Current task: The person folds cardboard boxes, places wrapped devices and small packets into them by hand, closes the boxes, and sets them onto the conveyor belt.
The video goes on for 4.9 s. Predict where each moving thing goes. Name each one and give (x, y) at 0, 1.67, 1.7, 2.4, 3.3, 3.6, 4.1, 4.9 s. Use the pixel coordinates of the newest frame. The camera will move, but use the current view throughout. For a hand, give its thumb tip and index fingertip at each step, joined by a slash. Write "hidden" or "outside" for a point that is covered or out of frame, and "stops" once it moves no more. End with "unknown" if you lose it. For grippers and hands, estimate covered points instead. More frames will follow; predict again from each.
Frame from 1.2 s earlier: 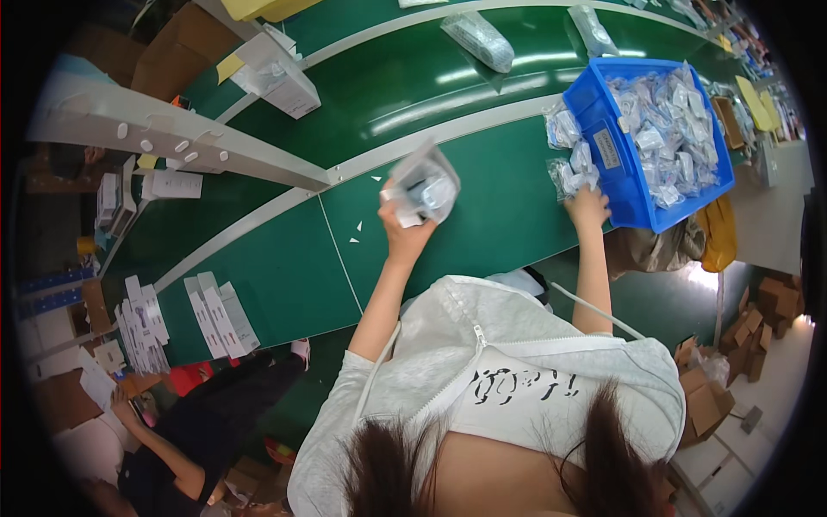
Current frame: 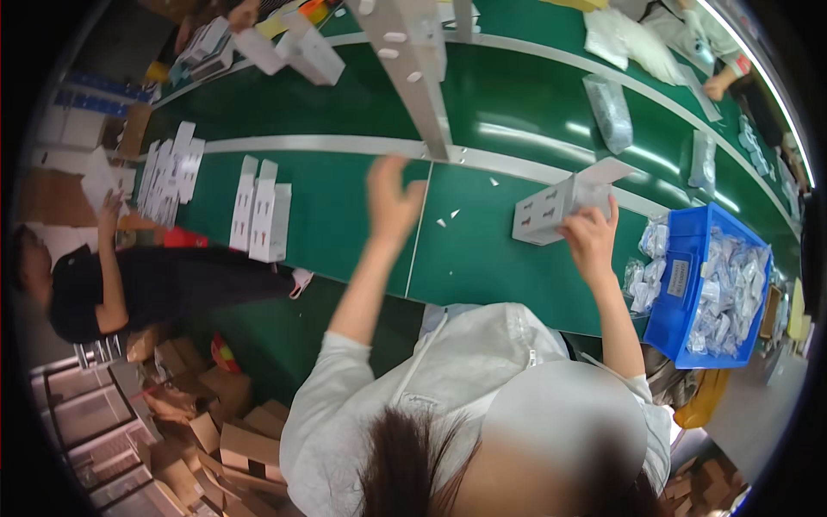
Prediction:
white cardboard box: (558, 207) (521, 55) stops
white cardboard box: (270, 217) (545, 193) (549, 194) (559, 209) (550, 235) (562, 243) (566, 245) (506, 52)
bubble-wrapped handheld fan: (607, 112) (635, 189) (643, 197) (563, 183) (512, 211) (517, 214) (518, 208) hidden
small clear accessory packet: hidden hidden hidden (653, 289) (633, 269) (628, 254) (538, 241) hidden
left hand: (418, 188)/(407, 162) (522, 225)/(522, 183) (527, 227)/(525, 185) (542, 229)/(510, 203) (513, 252)/(496, 211) (518, 239)/(514, 228) (508, 221)/(503, 219) (317, 206)/(288, 188)
right hand: (564, 229)/(565, 220) (651, 175)/(652, 150) (663, 185)/(661, 157) (572, 189)/(628, 192) (626, 273)/(636, 274) (635, 253)/(636, 255) (538, 252)/(541, 246) (534, 85)/(532, 81)

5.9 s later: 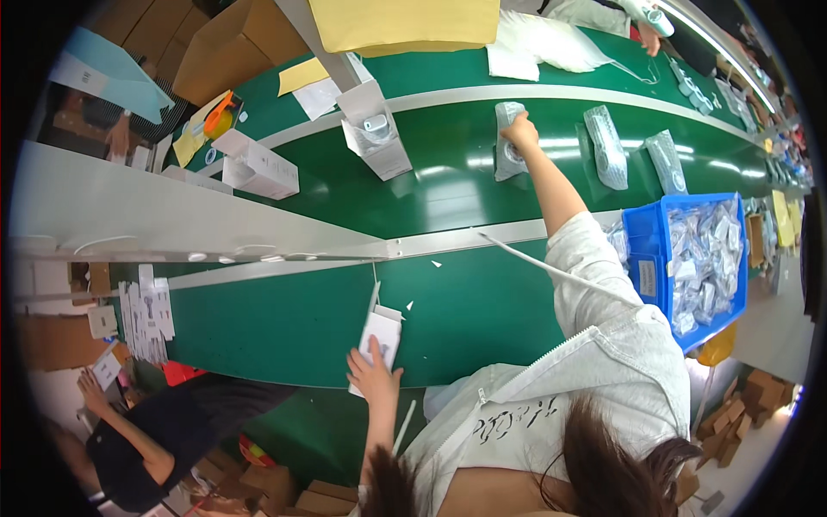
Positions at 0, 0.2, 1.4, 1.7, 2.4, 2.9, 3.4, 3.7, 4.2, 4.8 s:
white cardboard box: (377, 346) (379, 347) (385, 383) (385, 383) (469, 345) (503, 346) (496, 319) (473, 328) (467, 343) (451, 258)
bubble-wrapped handheld fan: (510, 140) (505, 142) (486, 292) (486, 307) (569, 258) (514, 271) (487, 295) (465, 307) hidden hidden
small clear accessory packet: hidden hidden (618, 262) (618, 262) (618, 262) (618, 262) (610, 236) (605, 241) (471, 338) hidden
left hand: (394, 369)/(369, 338) (401, 349)/(375, 323) (482, 341)/(478, 323) (489, 348)/(485, 345) (471, 340)/(456, 309) (512, 339)/(488, 325) (486, 329)/(468, 319) (467, 331)/(465, 317) (450, 318)/(444, 319) (297, 311)/(267, 306)
right hand: (502, 133)/(522, 116) (503, 148)/(522, 111) (502, 316)/(512, 274) (495, 322)/(494, 296) (591, 274)/(590, 242) (512, 312)/(546, 286) (612, 240)/(626, 229) (600, 245)/(609, 227) (488, 331)/(479, 327) (483, 236)/(479, 229)

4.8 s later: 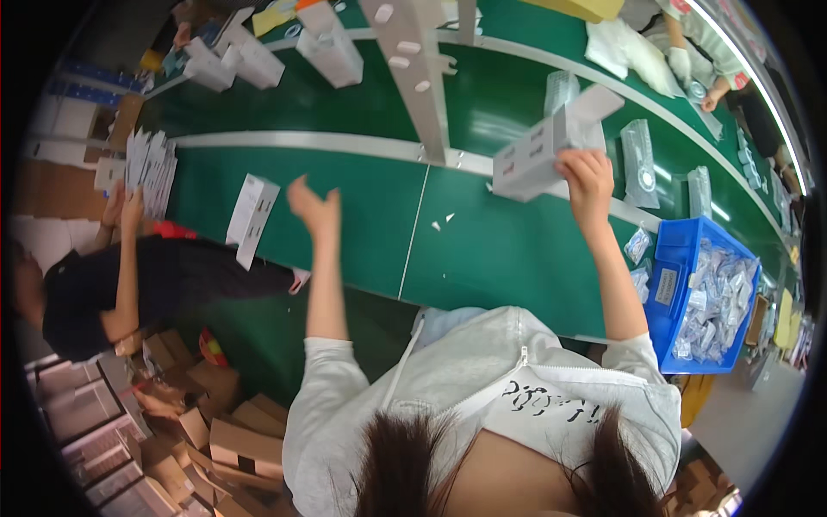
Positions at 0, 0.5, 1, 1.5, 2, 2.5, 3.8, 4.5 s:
white cardboard box: (549, 153) (489, 43) stops
white cardboard box: (252, 217) (257, 209) (444, 222) (479, 230) (487, 201) (545, 252) (544, 227) (595, 190)
bubble-wrapped handheld fan: (561, 93) (561, 93) (561, 93) (561, 93) (504, 111) (581, 194) hidden hidden
small clear accessory packet: (637, 244) (637, 244) (637, 244) (637, 244) (637, 244) (637, 244) (563, 232) hidden
left hand: (332, 193)/(305, 177) (263, 217)/(238, 195) (441, 265)/(457, 272) (450, 248)/(421, 195) (483, 248)/(467, 201) (534, 255)/(529, 211) (522, 229)/(516, 225) (528, 182)/(518, 163)
right hand: (559, 168)/(559, 158) (495, 71)/(486, 61) (479, 230)/(456, 211) (512, 251)/(481, 222) (502, 98)/(526, 74) (624, 188)/(622, 172) (575, 243)/(583, 235) (599, 200)/(600, 195)

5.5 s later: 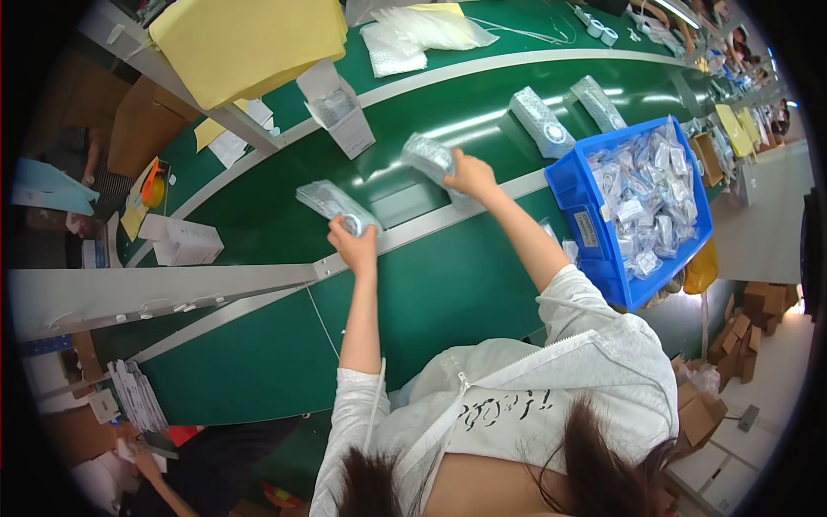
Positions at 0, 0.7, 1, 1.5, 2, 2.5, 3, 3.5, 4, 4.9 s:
bubble-wrapped handheld fan: (340, 209) (414, 266) (425, 255) (433, 251) stops
bubble-wrapped handheld fan: (442, 168) (455, 255) (455, 255) (455, 255) (455, 255) (455, 255) (455, 255) (455, 255) (455, 255) (467, 267)
bubble-wrapped handheld fan: (540, 123) (528, 127) (515, 228) hidden hidden hidden (484, 237) stops
bunch of small clear packets: hidden hidden hidden (657, 171) (658, 169) (663, 168) (672, 157) (567, 202) (534, 224) (537, 247)
left hand: (368, 228)/(343, 218) (437, 301)/(414, 285) (446, 293)/(425, 272) (647, 180)/(634, 160) (662, 181)/(639, 161) (662, 183)/(643, 167) (675, 189)/(651, 153) (553, 229)/(546, 202) (537, 237)/(509, 220) (474, 304)/(463, 280)
right hand: (447, 176)/(461, 157) (514, 144)/(520, 118) (490, 236)/(493, 209) (672, 183)/(690, 181) (662, 184)/(669, 191) (667, 186)/(654, 181) (679, 181)/(662, 168) (570, 219)/(567, 204) (549, 228)/(559, 216) (484, 195)/(484, 185)

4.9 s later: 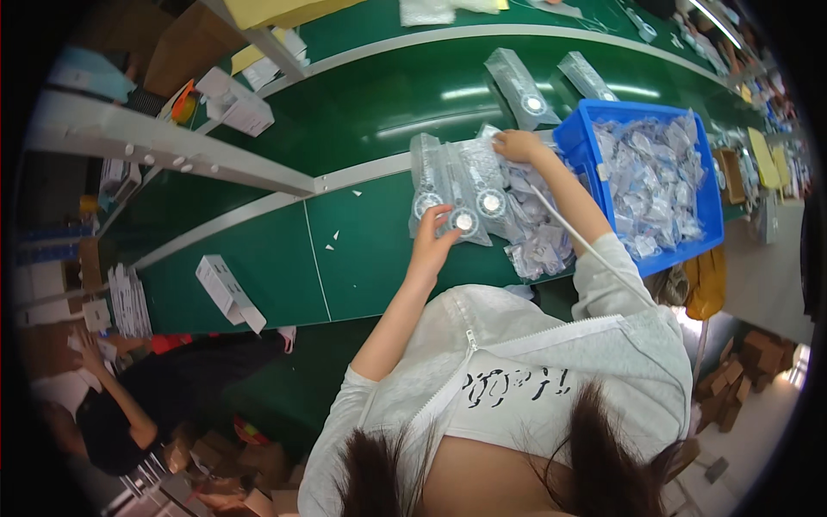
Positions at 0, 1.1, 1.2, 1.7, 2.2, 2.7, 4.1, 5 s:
white cardboard box: (227, 291) (366, 272) (366, 266) (372, 171) (369, 166) (364, 180) (342, 217) (314, 201)
bubble-wrapped handheld fan: (457, 198) (421, 182) stops
bubble-wrapped handheld fan: (519, 88) (519, 88) (519, 88) (519, 88) (492, 109) (433, 126) hidden hidden
small clear accessory packet: hidden hidden hidden hidden hidden hidden (356, 214) (356, 195)
left hand: (457, 235)/(452, 211) (325, 297)/(339, 255) (327, 287)/(345, 248) (375, 211)/(339, 157) (389, 208)/(370, 166) (396, 202)/(355, 189) (351, 223)/(348, 224) (347, 210)/(345, 210)
right hand: (495, 147)/(498, 139) (381, 253)/(349, 208) (391, 266)/(354, 221) (425, 196)/(402, 144) (460, 85)/(464, 50) (385, 135)/(411, 103) (389, 208)/(376, 213) (384, 215)/(370, 215)

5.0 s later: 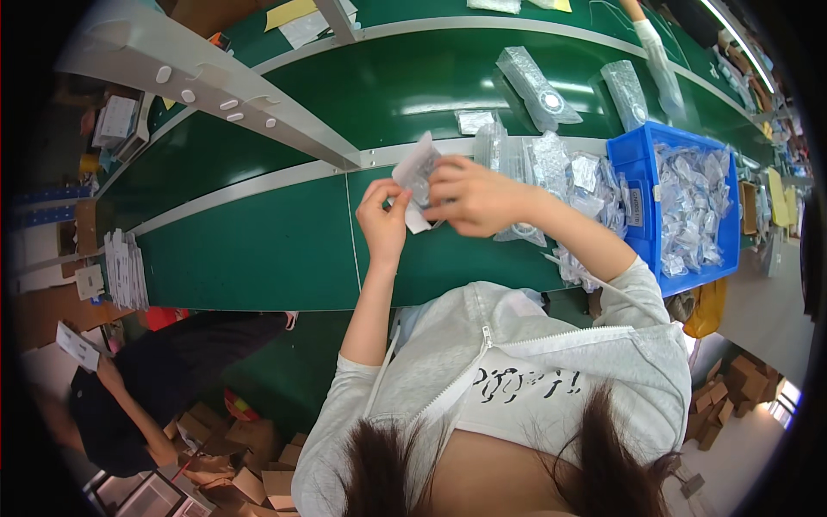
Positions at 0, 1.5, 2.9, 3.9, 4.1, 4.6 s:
white cardboard box: (421, 185) (290, 78) stops
bubble-wrapped handheld fan: (536, 89) (536, 89) (527, 124) (524, 191) stops
bubble-wrapped handheld fan: (625, 94) (625, 94) (569, 147) (539, 187) (533, 187) (521, 185)
left hand: (406, 193)/(403, 192) (435, 115)/(417, 94) (457, 144)/(465, 120) (488, 174)/(468, 159) (488, 173)/(480, 162) (483, 178)/(479, 164)
right hand: (456, 204)/(440, 203) (612, 200)/(623, 185) (577, 165)/(576, 152) (581, 194)/(586, 183) (552, 192)/(556, 183) (536, 184)/(547, 177)

